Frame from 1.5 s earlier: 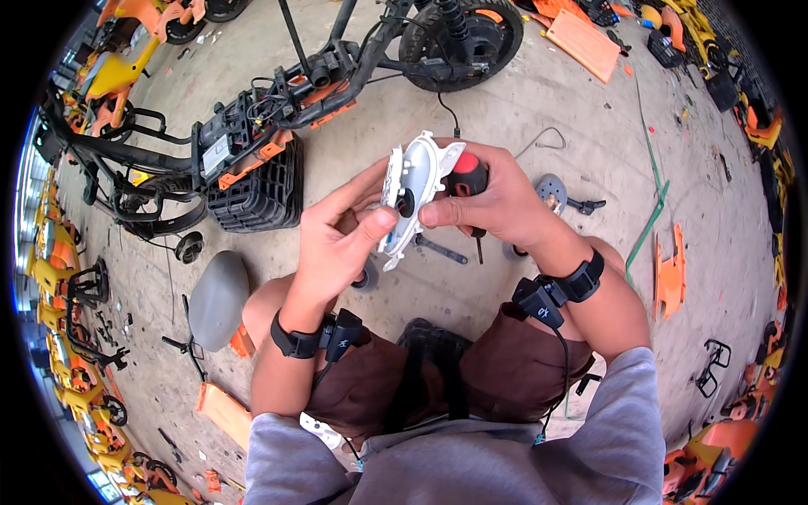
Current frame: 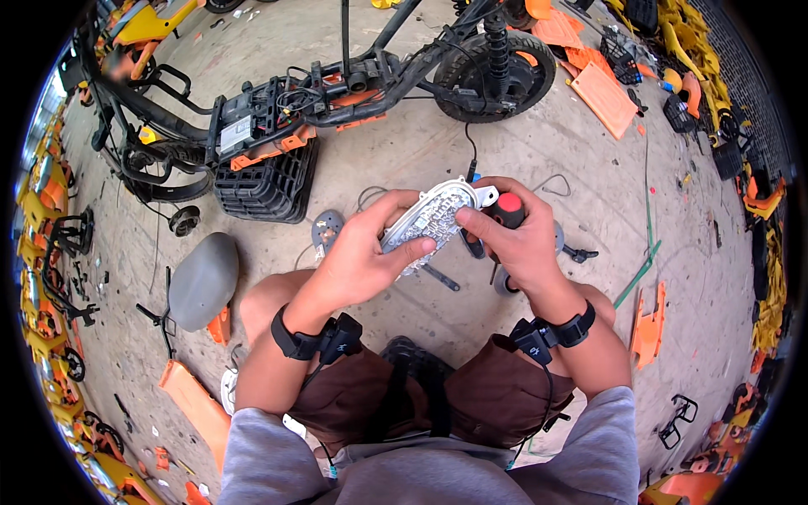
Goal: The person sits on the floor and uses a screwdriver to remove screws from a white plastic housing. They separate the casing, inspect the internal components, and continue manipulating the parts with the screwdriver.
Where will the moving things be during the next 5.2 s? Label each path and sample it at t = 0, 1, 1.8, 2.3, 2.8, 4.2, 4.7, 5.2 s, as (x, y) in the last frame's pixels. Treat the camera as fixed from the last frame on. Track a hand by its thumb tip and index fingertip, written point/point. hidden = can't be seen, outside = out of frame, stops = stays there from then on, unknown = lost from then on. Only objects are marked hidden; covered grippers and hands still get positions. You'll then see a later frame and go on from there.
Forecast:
white oval lamp housing: (432, 220) (430, 227) (430, 235) (427, 236) (431, 235) (440, 217) (462, 203) (453, 213)
red and black screwdriver: (506, 220) (503, 214) (499, 214) (499, 215) (499, 213) (505, 213) (531, 204) (519, 215)
left hand: (434, 246)/(425, 204) (429, 232)/(433, 207) (425, 226)/(443, 214) (421, 223)/(441, 217) (431, 239)/(445, 217) (438, 250)/(438, 197) (424, 235)/(425, 204) (434, 236)/(423, 195)
right hand: (459, 217)/(467, 191) (456, 212)/(468, 191) (456, 207)/(467, 192) (456, 206)/(469, 193) (457, 209)/(470, 193) (461, 207)/(477, 171) (486, 194)/(504, 159) (470, 215)/(489, 169)

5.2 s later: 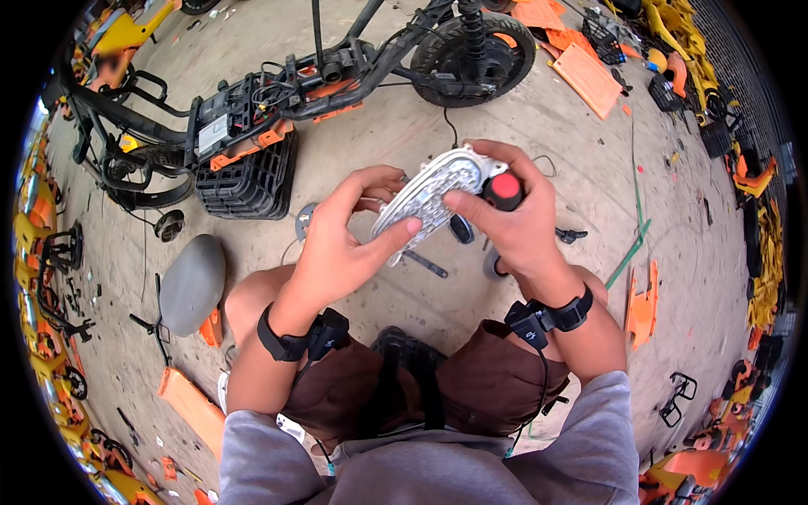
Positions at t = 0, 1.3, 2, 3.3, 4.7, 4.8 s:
white oval lamp housing: (432, 198) (413, 216) (412, 217) (397, 201) (469, 187) (499, 187)
red and black screwdriver: (501, 197) (489, 208) (481, 206) (470, 209) (487, 226) (481, 248)
left hand: (413, 222)/(400, 181) (407, 210)/(410, 193) (406, 213)/(412, 195) (384, 186)/(399, 179) (421, 209)/(432, 171) (436, 213)/(446, 190)
right hand: (449, 199)/(467, 150) (446, 221)/(448, 150) (441, 217)/(441, 153) (428, 219)/(426, 189) (495, 159)/(467, 165) (510, 158)/(481, 158)

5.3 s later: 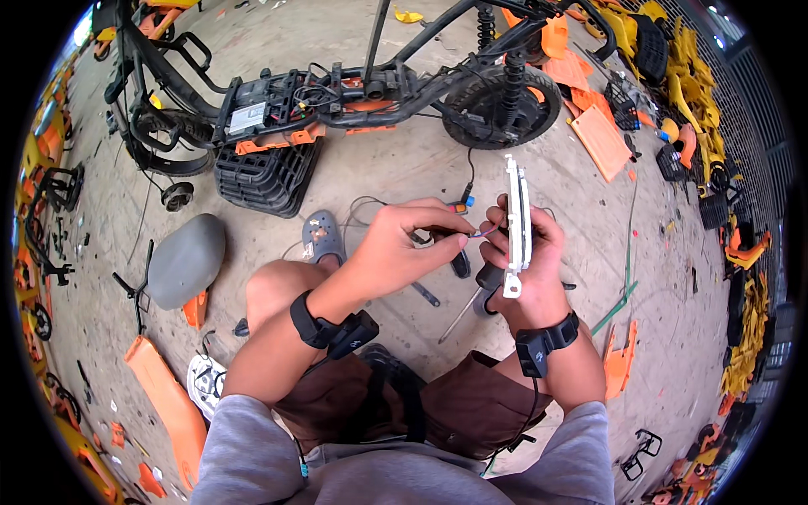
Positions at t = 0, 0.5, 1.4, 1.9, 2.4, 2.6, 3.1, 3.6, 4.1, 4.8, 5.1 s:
white oval lamp housing: (516, 225) (506, 224) (501, 227) stops
red and black screwdriver: (489, 279) (487, 277) (513, 254) stops
left hand: (458, 243)/(469, 228) (450, 242)/(461, 228) (449, 238)/(458, 231) (446, 237)/(454, 229) stops

